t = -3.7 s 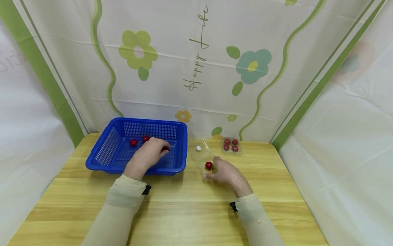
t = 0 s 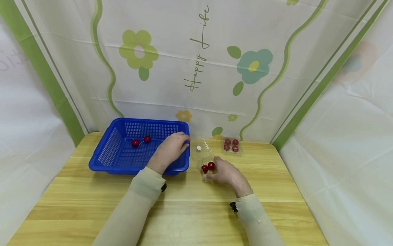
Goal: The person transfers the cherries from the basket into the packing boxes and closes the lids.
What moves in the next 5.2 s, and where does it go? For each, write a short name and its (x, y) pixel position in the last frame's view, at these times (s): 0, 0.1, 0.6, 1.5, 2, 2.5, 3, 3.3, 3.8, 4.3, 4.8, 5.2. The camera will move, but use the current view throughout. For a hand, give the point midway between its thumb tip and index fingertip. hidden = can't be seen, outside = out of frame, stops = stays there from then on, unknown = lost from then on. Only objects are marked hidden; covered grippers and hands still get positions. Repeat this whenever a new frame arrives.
red cherry: (135, 143) (135, 143) (135, 143) hidden hidden hidden (139, 151) (139, 152) (145, 147) (156, 146) (168, 147) (178, 148)
left hand: (189, 144) (185, 143) (166, 141) (140, 144) (140, 147) (139, 150) (137, 157) (139, 158) (147, 152) (158, 149) (170, 150) (180, 149)

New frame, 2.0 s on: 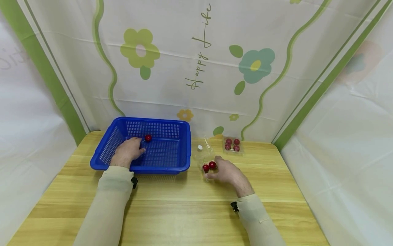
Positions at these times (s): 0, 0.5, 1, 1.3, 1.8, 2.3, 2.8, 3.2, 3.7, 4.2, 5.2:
red cherry: hidden hidden (141, 150) (141, 151) (146, 147) (157, 145) (169, 146) (179, 148) (191, 152) (203, 160) (206, 168)
left hand: (141, 146) (140, 149) (138, 156) (140, 157) (148, 151) (159, 148) (172, 149) (181, 149) (193, 153) (203, 161) (210, 168)

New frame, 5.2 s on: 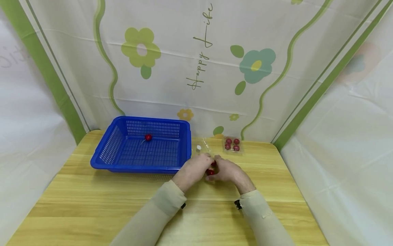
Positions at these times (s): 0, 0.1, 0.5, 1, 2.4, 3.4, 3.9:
left hand: (210, 168) (209, 165) (203, 155) (185, 146) (158, 135) (147, 141) (147, 145)

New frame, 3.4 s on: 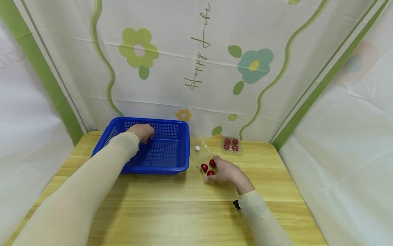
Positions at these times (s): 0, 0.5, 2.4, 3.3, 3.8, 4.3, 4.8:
red cherry: (148, 140) (148, 144) (165, 138) (182, 142) (193, 149) (200, 156) (207, 163)
left hand: (145, 142) (145, 145) (165, 142) (184, 146) (195, 153) (201, 160) (208, 162)

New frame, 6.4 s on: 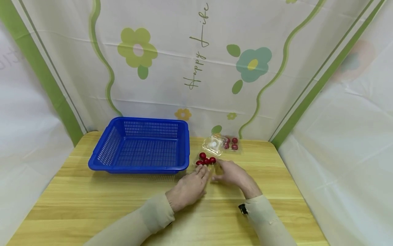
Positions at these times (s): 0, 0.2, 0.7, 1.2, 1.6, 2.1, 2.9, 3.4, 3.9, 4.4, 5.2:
clear plastic clamshell box: (209, 156) (209, 157) (208, 160) (208, 160) (208, 160) (207, 160) (208, 160) (207, 164) (206, 166) (205, 170) (207, 171)
red cherry: (200, 163) (201, 164) (203, 171) (203, 171) (203, 171) (203, 171) (203, 171) (203, 171) (203, 171) (203, 171) (204, 176)
red cherry: (203, 156) (203, 158) (201, 164) (201, 164) (201, 164) (201, 164) (201, 164) (201, 164) (201, 164) (201, 164) (202, 167)
red cherry: (206, 162) (207, 162) (208, 167) (208, 167) (208, 167) (208, 167) (208, 167) (208, 167) (208, 167) (207, 170) (207, 174)
left hand: (207, 182) (205, 182) (209, 187) (210, 188) (210, 188) (210, 188) (210, 188) (210, 188) (211, 188) (210, 193) (196, 177)
right hand: (213, 170) (215, 169) (221, 151) (212, 140) (210, 139) (211, 137) (214, 140) (210, 149) (204, 157) (206, 164) (208, 174)

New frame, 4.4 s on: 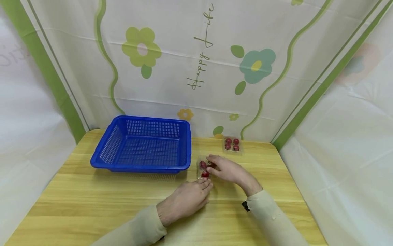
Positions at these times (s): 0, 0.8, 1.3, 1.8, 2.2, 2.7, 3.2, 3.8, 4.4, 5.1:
clear plastic clamshell box: (206, 170) (208, 172) (209, 174) (208, 173) (208, 173) (207, 171) (208, 171) (209, 171) (214, 170) (220, 166)
red cherry: (203, 165) (204, 168) (204, 170) (204, 169) (203, 168) (201, 166) (202, 165) (204, 165) (210, 166) (217, 163)
left hand: (210, 194) (197, 177) (199, 177) (201, 180) (199, 178) (198, 178) (198, 175) (200, 171) (206, 175) (210, 179)
right hand: (207, 165) (209, 174) (209, 176) (209, 175) (215, 174) (218, 172) (218, 171) (218, 173) (212, 171) (219, 168)

